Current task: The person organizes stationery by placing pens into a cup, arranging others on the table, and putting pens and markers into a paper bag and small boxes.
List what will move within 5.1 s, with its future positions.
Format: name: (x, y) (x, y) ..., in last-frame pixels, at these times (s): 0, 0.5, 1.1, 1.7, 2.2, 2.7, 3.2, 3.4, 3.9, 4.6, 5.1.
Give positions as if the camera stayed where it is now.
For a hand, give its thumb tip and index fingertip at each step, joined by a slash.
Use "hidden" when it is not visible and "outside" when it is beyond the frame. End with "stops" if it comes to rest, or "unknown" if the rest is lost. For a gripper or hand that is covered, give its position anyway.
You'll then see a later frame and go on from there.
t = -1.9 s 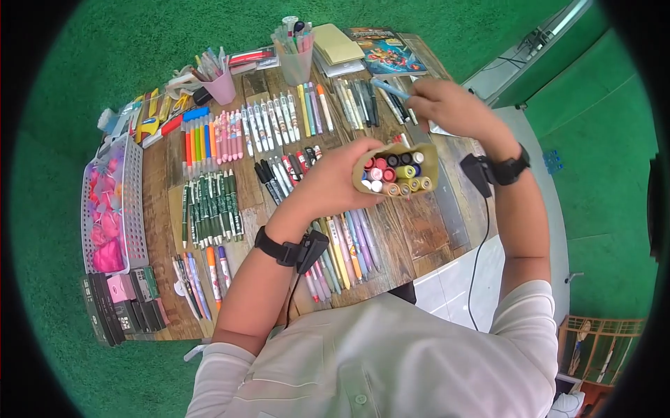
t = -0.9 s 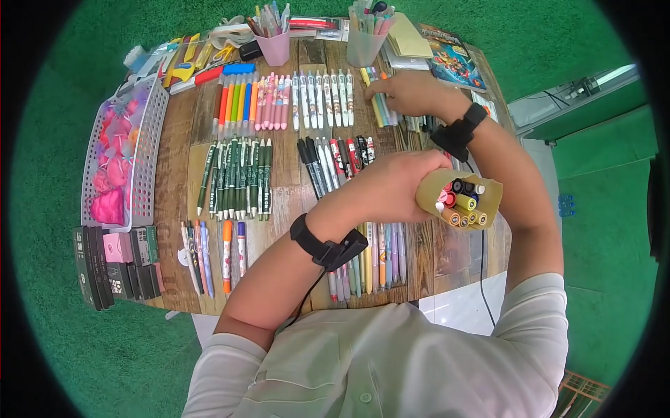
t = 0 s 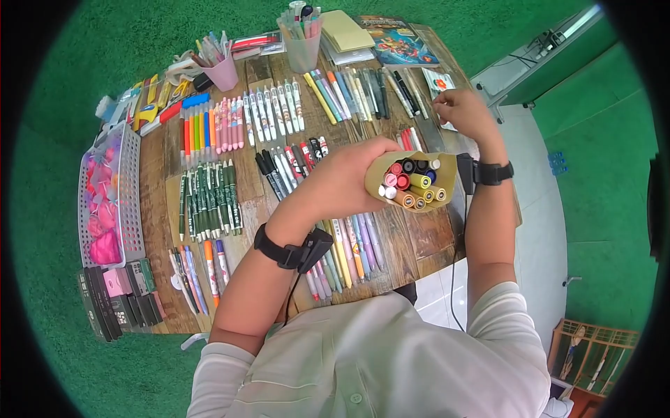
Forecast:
brown paper bag of markers: (411, 181) (412, 184) (419, 180) (403, 142) (400, 140) (401, 139) (400, 139) (383, 125) (245, 45) (253, 42) (252, 43)
left hand: (390, 206)/(399, 155) (393, 209)/(404, 155) (392, 203)/(396, 154) (392, 169)/(374, 135) (389, 172)/(370, 139) (397, 173)/(374, 132) (397, 166)/(374, 131) (385, 162)/(368, 107) (242, 45)/(229, 10) (245, 41)/(237, 10) (224, 52)/(215, 2)
right hand: (438, 106)/(438, 108) (421, 97)/(426, 96) (420, 85)/(423, 83) (416, 176)/(393, 103) (415, 164)/(395, 116) (413, 165)/(394, 114) (407, 158)/(393, 114) (395, 144)/(374, 98) (255, 25)/outside (259, 29)/(247, 8) (268, 11)/outside

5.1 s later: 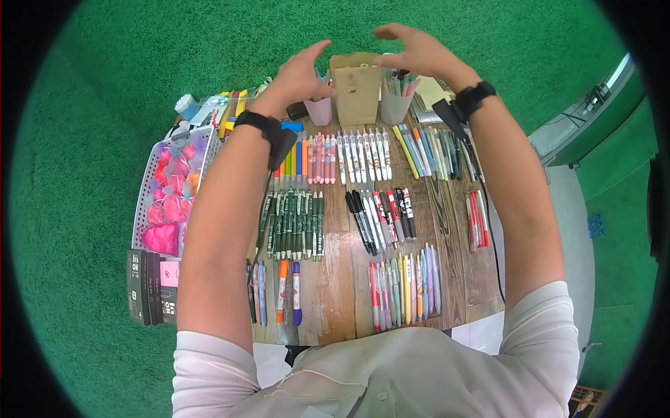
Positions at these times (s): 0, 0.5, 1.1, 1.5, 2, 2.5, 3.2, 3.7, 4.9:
left hand: (332, 92)/(327, 40) (313, 112)/(287, 74) (324, 113)/(295, 81) (332, 108)/(299, 79) (326, 106)/(300, 83) (329, 107)/(308, 88) (331, 107)/(311, 89) (303, 110)/(284, 80) (362, 220)/(356, 249)
right hand: (380, 66)/(378, 36) (413, 98)/(423, 75) (392, 107)/(405, 92) (388, 106)/(404, 92) (383, 105)/(407, 96) (387, 112)/(403, 94) (388, 112)/(404, 99) (412, 113)/(428, 92) (438, 207)/(447, 218)

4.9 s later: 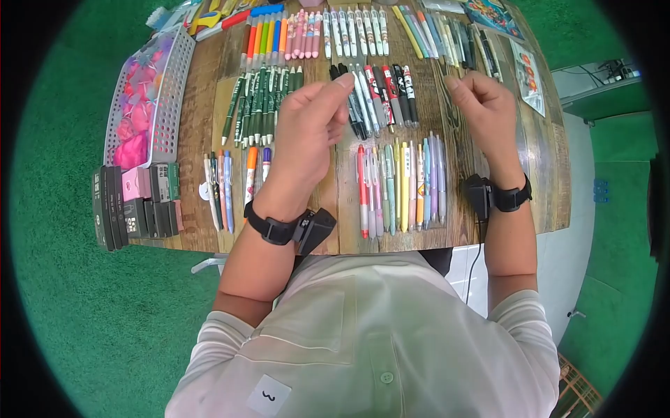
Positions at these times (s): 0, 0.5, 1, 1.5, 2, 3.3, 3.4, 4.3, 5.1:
left hand: (341, 77)/(332, 115) (355, 87)/(346, 120) (383, 108)/(378, 136) (400, 124)/(382, 153) (402, 126)/(388, 156) (360, 92)/(348, 126) (358, 90)/(346, 126) (360, 99)/(361, 138) (110, 145)/(121, 141)
right hand: (449, 81)/(460, 100) (429, 94)/(443, 105) (417, 101)/(432, 115) (470, 80)/(476, 96) (479, 85)/(485, 101) (424, 95)/(434, 104) (425, 96)/(435, 105) (439, 87)/(452, 103) (456, 83)/(464, 99)

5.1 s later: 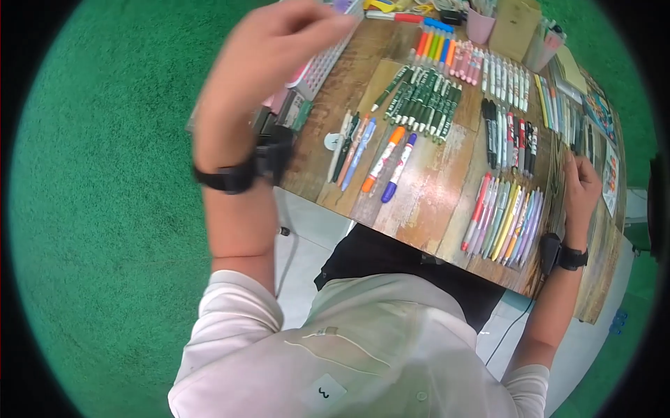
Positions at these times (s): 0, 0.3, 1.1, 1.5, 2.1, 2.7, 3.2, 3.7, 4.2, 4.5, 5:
dark gray pen box: (211, 95) (211, 95) (261, 19) (517, 100) (531, 132) (517, 162) (510, 137) (519, 144) (517, 145) (515, 142) (511, 140)
left hand: (347, 23)/(340, 32) (230, 64)/(210, 54) (278, 12)/outside (526, 98)/(497, 57) (534, 156)/(511, 77) (512, 188)/(534, 139) (520, 161)/(530, 120) (520, 131)/(525, 105) (521, 130)/(524, 107) (516, 124)/(524, 118) (509, 119)/(523, 120)
right hand: (570, 156)/(570, 172) (571, 155)/(573, 170) (570, 154)/(572, 166) (563, 159)/(563, 149) (558, 158)/(559, 131) (518, 173)/(520, 138) (525, 141)/(519, 124) (531, 144)/(525, 118) (541, 133)/(538, 132) (545, 129)/(538, 126) (540, 123)/(540, 127)

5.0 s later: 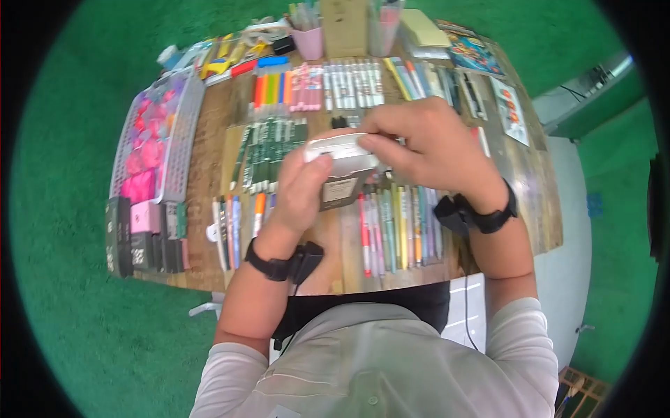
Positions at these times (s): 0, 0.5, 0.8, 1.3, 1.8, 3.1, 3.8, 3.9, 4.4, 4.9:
white packet with orange pictures: (510, 110) (510, 110) (510, 110) (509, 106) (509, 103) (526, 112) (521, 138) stops
dark gray pen box: (341, 176) (345, 177) (347, 175) (346, 178) (341, 178) (331, 183) (333, 185) (334, 186) (324, 194) (324, 191)
left hand: (328, 156)/(358, 136) (328, 157)/(358, 136) (327, 156)/(357, 137) (330, 155)/(362, 137) (330, 155)/(362, 141) (320, 168)/(361, 141) (309, 138)/(358, 143) (311, 141)/(359, 144) (320, 143)/(362, 145) (324, 154)/(359, 155)
right hand: (368, 137)/(373, 139) (378, 141)/(384, 144) (381, 139)/(388, 142) (481, 69)/(479, 44) (509, 119)/(511, 95) (524, 117)/(530, 95) (374, 192)/(361, 171) (365, 203)/(357, 179) (332, 211)/(326, 191) (323, 204)/(322, 192)

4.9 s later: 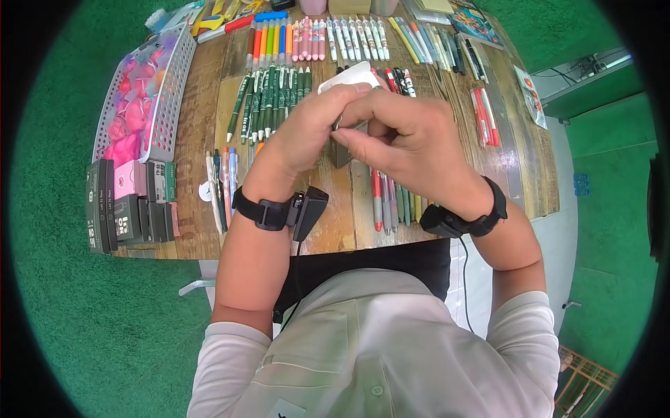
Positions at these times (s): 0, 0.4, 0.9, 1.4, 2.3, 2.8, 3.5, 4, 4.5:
dark gray pen box: (347, 125) (347, 126) (360, 127) (363, 126) (359, 122) (357, 123) (366, 122) stops
pale gray pen: (450, 176) (450, 176) (450, 176) (450, 176) (437, 62) hidden hidden hidden hidden
lavender pen: (445, 175) (445, 175) (445, 175) (445, 175) (445, 175) (445, 175) (445, 175) (445, 175) (479, 113)
left hand: (347, 87)/(381, 93) (357, 89)/(387, 87) (368, 135)/(374, 93) (368, 120)/(390, 93) (354, 85)/(385, 86) (349, 76)/(380, 86) (362, 83)/(389, 95) (371, 93)/(398, 101) (367, 88)/(395, 99)
right hand: (349, 137)/(350, 122) (369, 129)/(367, 113) (394, 127)/(389, 104) (458, 150)/(463, 150) (434, 69)/(427, 34) (383, 113)/(379, 90) (423, 117)/(412, 88) (455, 153)/(464, 152) (471, 115)/(472, 111)

